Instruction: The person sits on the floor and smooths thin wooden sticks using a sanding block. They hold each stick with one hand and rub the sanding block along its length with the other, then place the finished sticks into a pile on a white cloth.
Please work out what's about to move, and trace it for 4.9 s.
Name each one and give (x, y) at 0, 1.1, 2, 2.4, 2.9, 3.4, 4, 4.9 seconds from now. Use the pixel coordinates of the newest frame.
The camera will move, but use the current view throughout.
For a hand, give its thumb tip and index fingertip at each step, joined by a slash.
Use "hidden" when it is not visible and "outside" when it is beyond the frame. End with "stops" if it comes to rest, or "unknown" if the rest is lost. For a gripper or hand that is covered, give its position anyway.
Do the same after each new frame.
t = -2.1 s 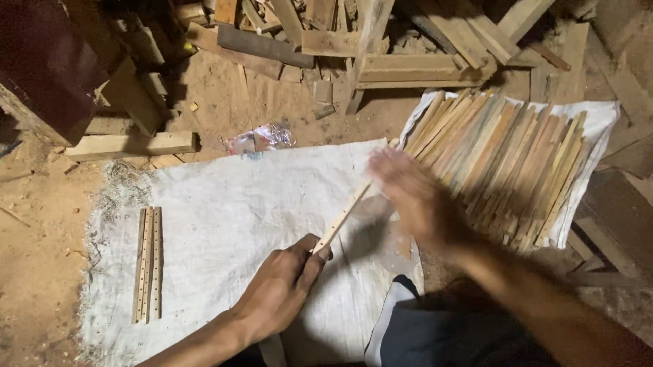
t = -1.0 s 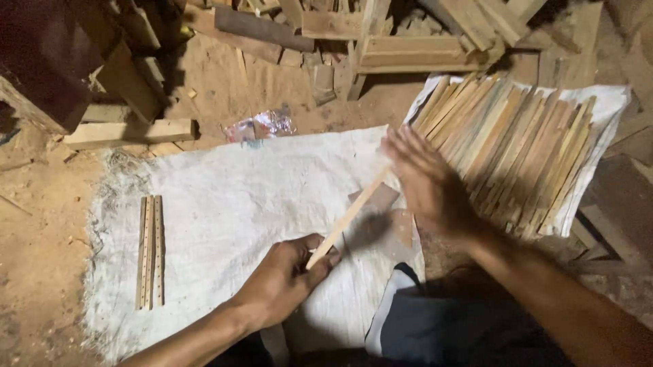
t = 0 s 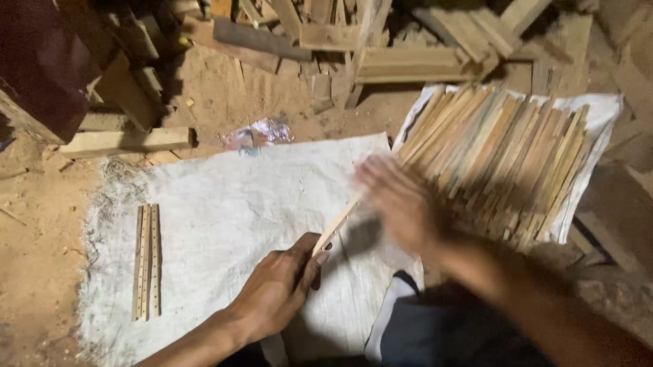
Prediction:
pale wooden stick with holes: (341, 218) (343, 220) (338, 217) (339, 216) (342, 222) (344, 218) (342, 223) (352, 185)
folded piece of sandpaper: (369, 176) (392, 159) (335, 219) (337, 220) (391, 158) (367, 181) (381, 169) (353, 200)
left hand: (325, 259)/(323, 265) (325, 258)/(314, 262) (326, 256)/(327, 263) (323, 254)/(321, 262) (328, 257)/(323, 265) (341, 264)/(336, 269) (327, 262)/(329, 280) (353, 262)/(335, 270)
right hand: (381, 199)/(357, 181) (401, 210)/(374, 164) (353, 226)/(333, 211) (348, 228)/(328, 213) (402, 187)/(374, 162) (378, 200)/(357, 179) (391, 185)/(373, 163) (347, 208)/(348, 186)

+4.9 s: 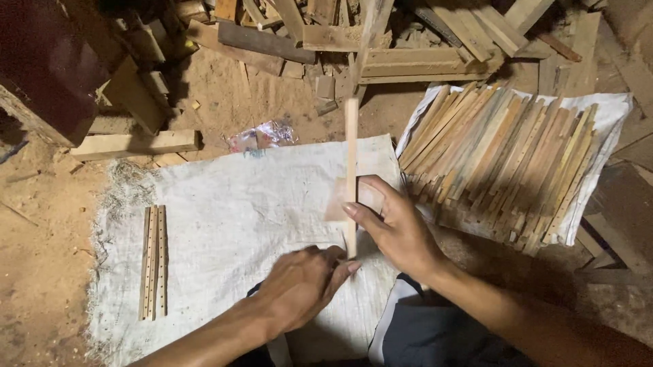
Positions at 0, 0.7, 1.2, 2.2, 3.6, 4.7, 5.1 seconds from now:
pale wooden stick with holes: (351, 186) (359, 199) (352, 206) (336, 230) stops
folded piece of sandpaper: (352, 201) (387, 182) (373, 183) (338, 214) (380, 176) (336, 222) (339, 216)
left hand: (353, 262)/(335, 271) (296, 262)/(315, 235) (326, 247)/(324, 255) (334, 249)/(335, 255) (329, 255)/(334, 257) (332, 258)/(324, 268) (330, 255)/(328, 267)
right hand: (347, 209)/(347, 187) (400, 193)/(366, 179) (386, 194)/(362, 176) (370, 222)/(328, 211) (384, 193)/(360, 178) (354, 228)/(334, 215) (353, 225)/(335, 211)

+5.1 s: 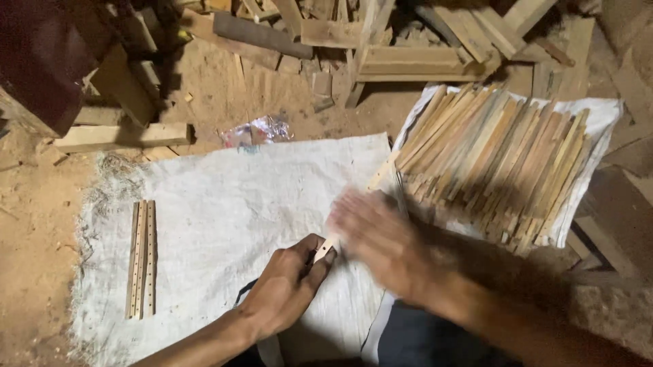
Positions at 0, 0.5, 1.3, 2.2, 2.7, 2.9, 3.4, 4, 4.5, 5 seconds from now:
pale wooden stick with holes: (341, 224) (336, 218) (336, 219) (337, 224) (333, 228) (335, 218) (338, 222) (332, 232) (334, 237) (345, 230)
folded piece of sandpaper: (343, 215) (356, 191) (382, 163) (348, 205) (349, 209) (364, 185) (340, 217) (346, 205) (350, 204) (392, 166)
left hand: (333, 254)/(329, 266) (327, 248)/(323, 260) (326, 247)/(318, 261) (331, 249)/(324, 263) (327, 248)/(321, 259) (327, 246)/(319, 260) (327, 250)/(319, 258) (332, 262)/(334, 263) (329, 263)/(334, 255) (326, 260)/(330, 258)
right hand: (356, 224)/(339, 210) (368, 209)/(349, 194) (385, 186)/(370, 167) (359, 213)/(344, 198) (364, 222)/(342, 205) (380, 204)/(355, 188) (351, 229)/(332, 216) (361, 216)/(344, 204) (373, 216)/(346, 207) (390, 190)/(371, 170)

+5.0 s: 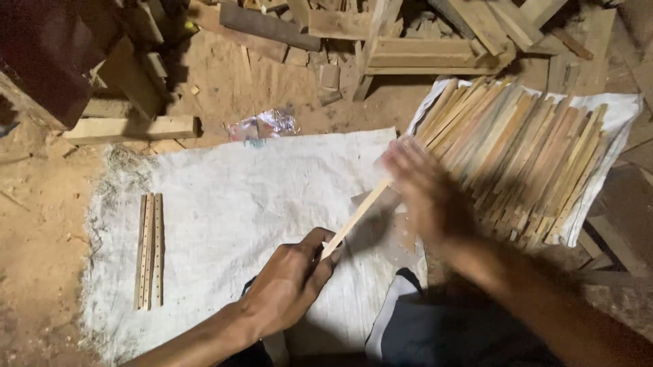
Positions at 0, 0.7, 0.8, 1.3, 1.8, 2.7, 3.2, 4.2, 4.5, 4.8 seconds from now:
pale wooden stick with holes: (347, 227) (339, 230) (337, 232) (333, 229) (336, 227) (335, 226) (340, 231) (338, 225) (317, 185) (232, 161)
folded piece of sandpaper: (394, 161) (386, 161) (355, 196) (356, 196) (387, 168) (343, 212) (394, 155) (390, 153) (420, 118) (337, 102)
left hand: (327, 258)/(331, 256) (336, 258)/(338, 261) (336, 258)/(341, 258) (330, 252)/(335, 250) (330, 253)/(331, 247) (328, 259)/(328, 254) (329, 259)/(334, 251) (328, 251)/(332, 243) (309, 222)/(313, 214) (259, 208)/(262, 187)
right hand: (392, 186)/(372, 166) (392, 183)/(368, 168) (369, 211)/(349, 195) (365, 219)/(347, 202) (393, 191)/(369, 172) (359, 223)/(337, 210) (398, 184)/(377, 164) (401, 175)/(381, 159) (454, 113)/(429, 109) (344, 98)/(341, 79)

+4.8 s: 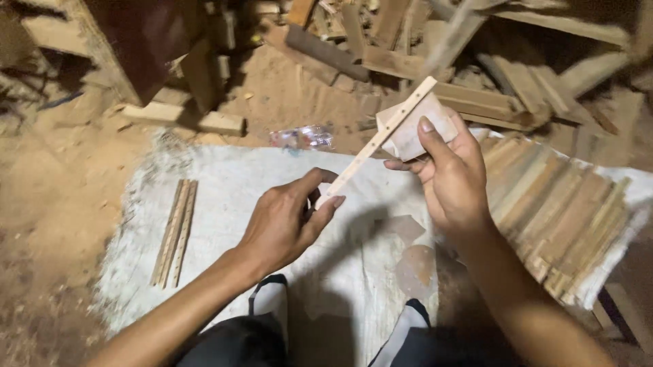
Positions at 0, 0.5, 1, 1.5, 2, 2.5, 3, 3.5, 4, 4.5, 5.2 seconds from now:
pale wooden stick with holes: (365, 153) (208, 197) (159, 237) (153, 230) (146, 205) (191, 203) hidden hidden hidden hidden hidden
folded piece of sandpaper: (413, 127) (269, 166) (194, 201) (188, 211) (184, 203) (349, 164) (495, 202) (517, 229) (504, 224) (508, 222) (446, 194)
orange-toned wooden stick with holes: hidden hidden hidden hidden hidden hidden hidden hidden hidden (511, 226) (429, 173)
left hand: (330, 204)/(335, 186) (233, 249)/(224, 235) (186, 281)/(176, 277) (169, 270)/(166, 266) (170, 242)/(164, 236) (298, 164)/(291, 154) (452, 190)/(450, 181) (498, 244)/(488, 230) (481, 240)/(485, 228) (491, 256)/(488, 244) (399, 254)/(405, 244)
right hand: (423, 125)/(420, 109) (265, 166)/(268, 155) (187, 202)/(192, 193) (183, 209)/(190, 203) (183, 203)/(186, 196) (347, 162)/(347, 155) (500, 197)/(497, 196) (524, 228)/(517, 230) (508, 226)/(505, 229) (513, 221)/(510, 229) (449, 193)/(454, 199)

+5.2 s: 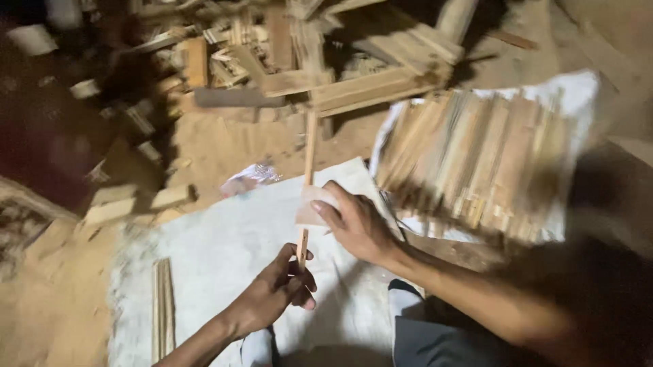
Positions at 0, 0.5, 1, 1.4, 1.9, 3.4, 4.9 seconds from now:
folded piece of sandpaper: (315, 207) (216, 298) (284, 207) (290, 217) (243, 280) (262, 244) (274, 215)
orange-toned wooden stick with holes: (308, 189) (228, 229) (249, 271) (266, 256) (264, 243) (262, 259) (258, 255)
left hand: (304, 276)/(311, 262) (219, 323)/(232, 318) (235, 319)/(235, 339) (240, 313)/(242, 327) (248, 306)/(258, 308) (243, 311)/(243, 313) (244, 303)/(242, 304)
right hand: (315, 206)/(328, 207) (266, 291)/(192, 299) (280, 261)/(268, 209) (291, 250)/(269, 211) (271, 281)/(231, 272) (284, 259)/(251, 243) (290, 233)/(260, 222)

